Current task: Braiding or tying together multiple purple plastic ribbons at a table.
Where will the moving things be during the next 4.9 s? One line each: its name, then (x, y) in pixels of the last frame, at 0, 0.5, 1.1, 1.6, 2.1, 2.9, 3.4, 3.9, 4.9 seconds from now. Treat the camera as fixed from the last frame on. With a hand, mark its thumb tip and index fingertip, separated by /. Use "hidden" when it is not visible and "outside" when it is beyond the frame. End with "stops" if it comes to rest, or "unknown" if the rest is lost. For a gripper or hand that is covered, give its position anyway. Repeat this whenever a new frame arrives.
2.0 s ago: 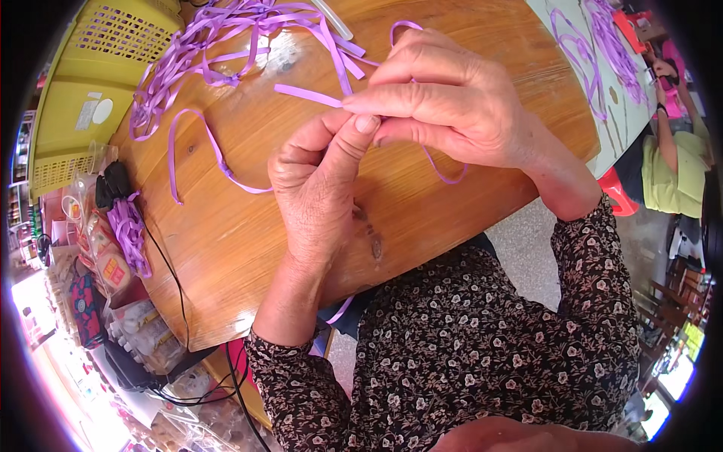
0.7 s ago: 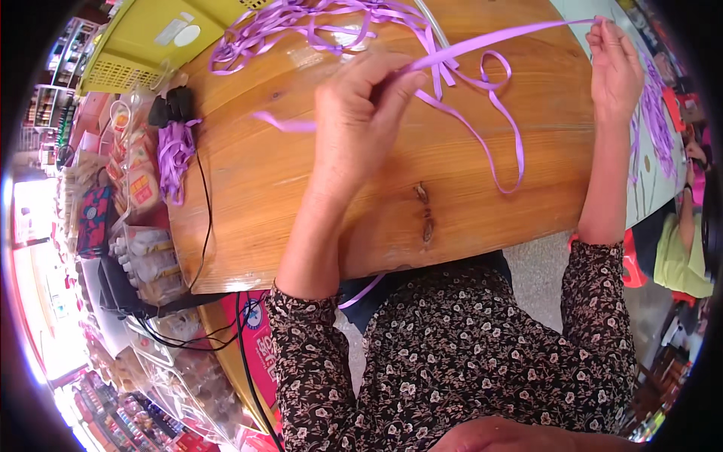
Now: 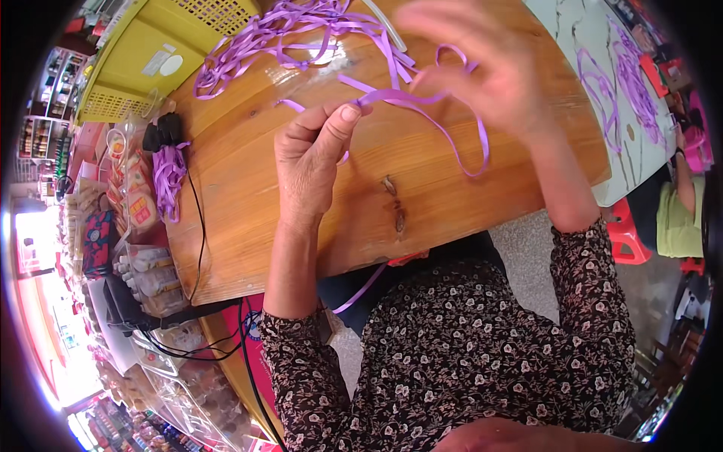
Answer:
purple ribbon with clasp ends: (378, 97) (407, 117) (454, 92) (435, 69) (453, 170) (415, 217) (419, 215) (419, 217) (426, 221)
left hand: (351, 109)/(363, 112) (370, 136)/(374, 141) (190, 223)/(191, 216) (169, 183)/(181, 164) (293, 143)/(304, 121) (376, 180)/(386, 180) (392, 183)/(399, 185) (390, 178)/(387, 156) (391, 163)/(369, 128)
right hand: (419, 68)/(407, 23) (453, 118)/(444, 100) (650, 80)/(647, 71) (651, 88)/(648, 81) (577, 48)/(559, 22) (406, 191)/(390, 170) (414, 188)/(413, 175) (430, 181)/(407, 147) (424, 161)/(416, 156)

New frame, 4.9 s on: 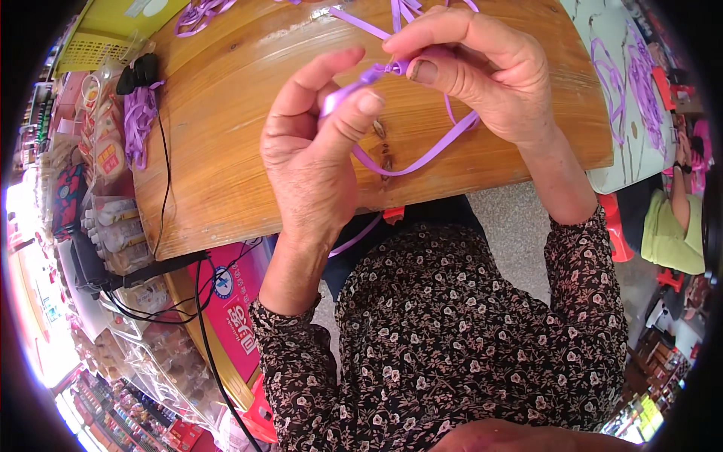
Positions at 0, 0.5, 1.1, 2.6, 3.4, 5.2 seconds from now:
purple ribbon with clasp ends: (416, 165) (425, 156) (420, 143) (432, 174) (419, 165) (437, 183)
left hand: (378, 92)/(354, 53) (405, 106)/(389, 64) (406, 100)/(387, 83) (377, 99)/(370, 73) (383, 102)/(375, 82) (391, 97)/(376, 62)
right hand: (420, 93)/(411, 80) (429, 82)/(395, 26) (435, 78)/(410, 55) (426, 90)/(427, 89) (423, 85)/(410, 67) (401, 77)/(381, 42)

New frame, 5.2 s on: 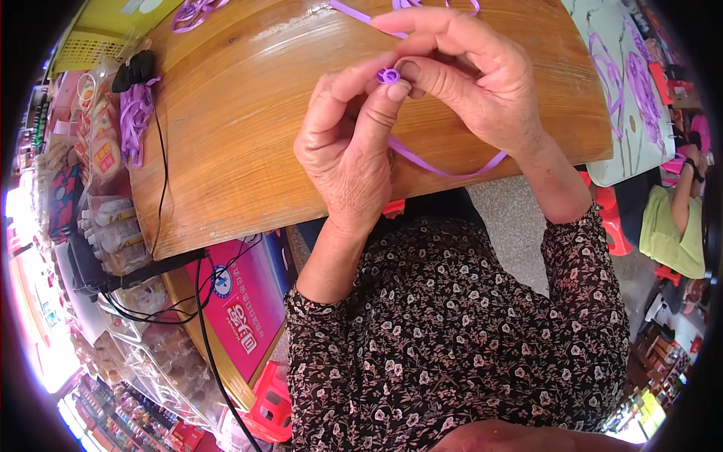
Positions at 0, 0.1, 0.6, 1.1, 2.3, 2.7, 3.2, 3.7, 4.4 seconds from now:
purple ribbon with clasp ends: (443, 173) (439, 176) (427, 198) (393, 98) (441, 130) (435, 131) stops
left hand: (395, 87)/(379, 53) (390, 93)/(378, 71) (373, 85)/(360, 69) (296, 75)/(301, 54) (356, 71)/(357, 49) (344, 73)/(352, 60) (364, 73)/(366, 61) (367, 74)/(372, 66) (370, 83)/(370, 71)
right hand: (405, 68)/(386, 32) (401, 77)/(384, 41) (415, 107)/(398, 81) (485, 0)/outside (433, 61)/(413, 24) (418, 70)/(399, 44) (416, 70)/(406, 47) (417, 71)/(408, 51) (419, 78)/(407, 60)

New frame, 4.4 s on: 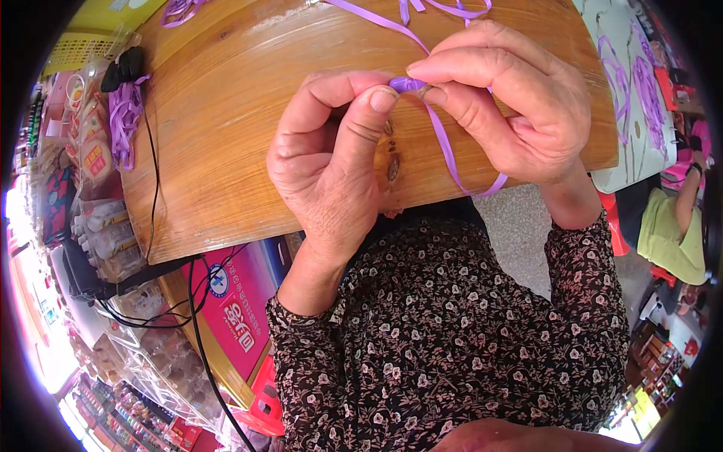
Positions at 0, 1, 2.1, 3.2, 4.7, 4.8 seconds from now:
purple ribbon with clasp ends: (445, 147) (441, 143) (439, 141) (434, 149) (432, 149) (423, 149)
left hand: (378, 89)/(378, 74) (373, 86)/(375, 72) (392, 85)/(391, 72) (392, 109)/(395, 95) (403, 116)/(401, 101) (402, 121)/(401, 103)
right hand: (434, 85)/(423, 65) (425, 79)/(412, 57) (445, 81)/(436, 61) (428, 93)/(411, 70) (445, 108)/(432, 93) (431, 112)/(427, 95)

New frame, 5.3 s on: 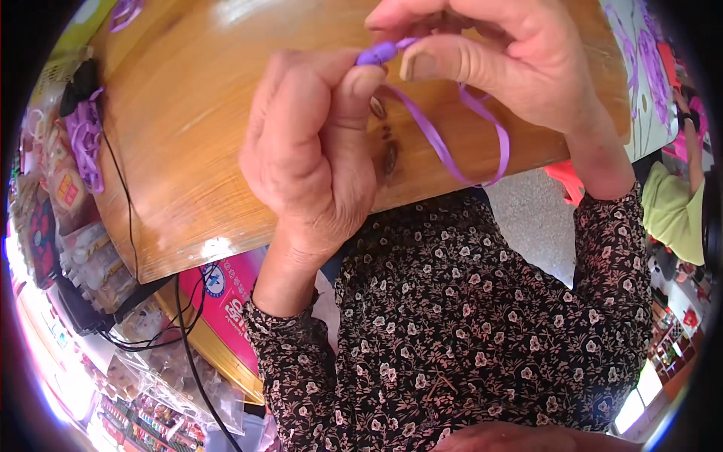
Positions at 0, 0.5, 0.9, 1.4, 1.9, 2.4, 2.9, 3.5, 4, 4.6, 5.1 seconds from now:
purple ribbon with clasp ends: (429, 133) (428, 117) (433, 119) (443, 140) (455, 129) (443, 118) (429, 115) (425, 114) (431, 122) (437, 128) (429, 126)
left hand: (373, 71)/(369, 71) (377, 75)/(368, 70) (392, 87)/(385, 82) (394, 128)/(405, 96) (404, 92)/(399, 82) (384, 78)/(376, 78) (368, 73)/(370, 71) (381, 76)/(375, 70) (396, 80)/(389, 77) (405, 83)/(398, 74) (403, 84)/(396, 80)
right hand: (435, 72)/(407, 27) (415, 72)/(396, 29) (427, 82)/(414, 44) (444, 119)/(444, 91) (478, 116)/(448, 74) (478, 46)/(475, 14) (408, 66)/(416, 51) (452, 69)/(435, 41) (447, 71)/(431, 47) (451, 68)/(436, 44) (460, 71)/(439, 52)

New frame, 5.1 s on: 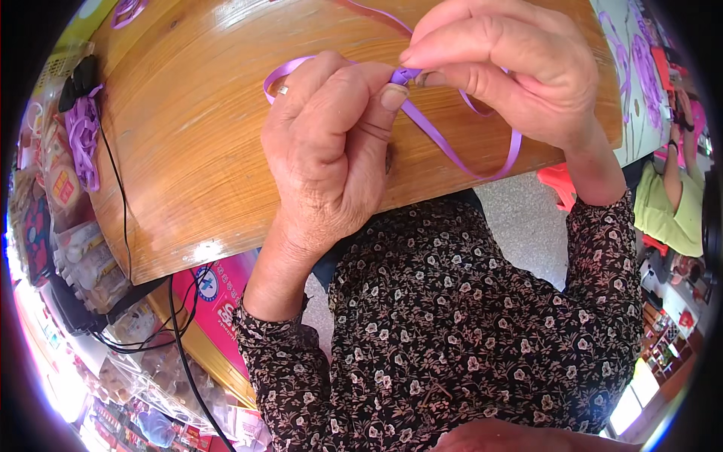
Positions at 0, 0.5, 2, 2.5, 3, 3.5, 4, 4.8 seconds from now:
purple ribbon with clasp ends: (429, 129) (440, 131) (434, 126) (434, 122) (433, 119) (443, 130) (476, 124) (625, 47)
left hand: (404, 87)/(398, 83) (408, 97)/(405, 82) (384, 75)/(380, 75) (381, 67)/(402, 66) (373, 59)/(398, 53) (412, 86)/(403, 72) (384, 83)/(383, 59) (356, 15)/outside
right hand: (463, 75)/(443, 55) (459, 79)/(452, 54) (422, 81)/(410, 48) (423, 73)/(409, 43) (436, 66)/(419, 43) (451, 62)/(423, 62) (494, 69)/(485, 45) (634, 37)/(641, 29)

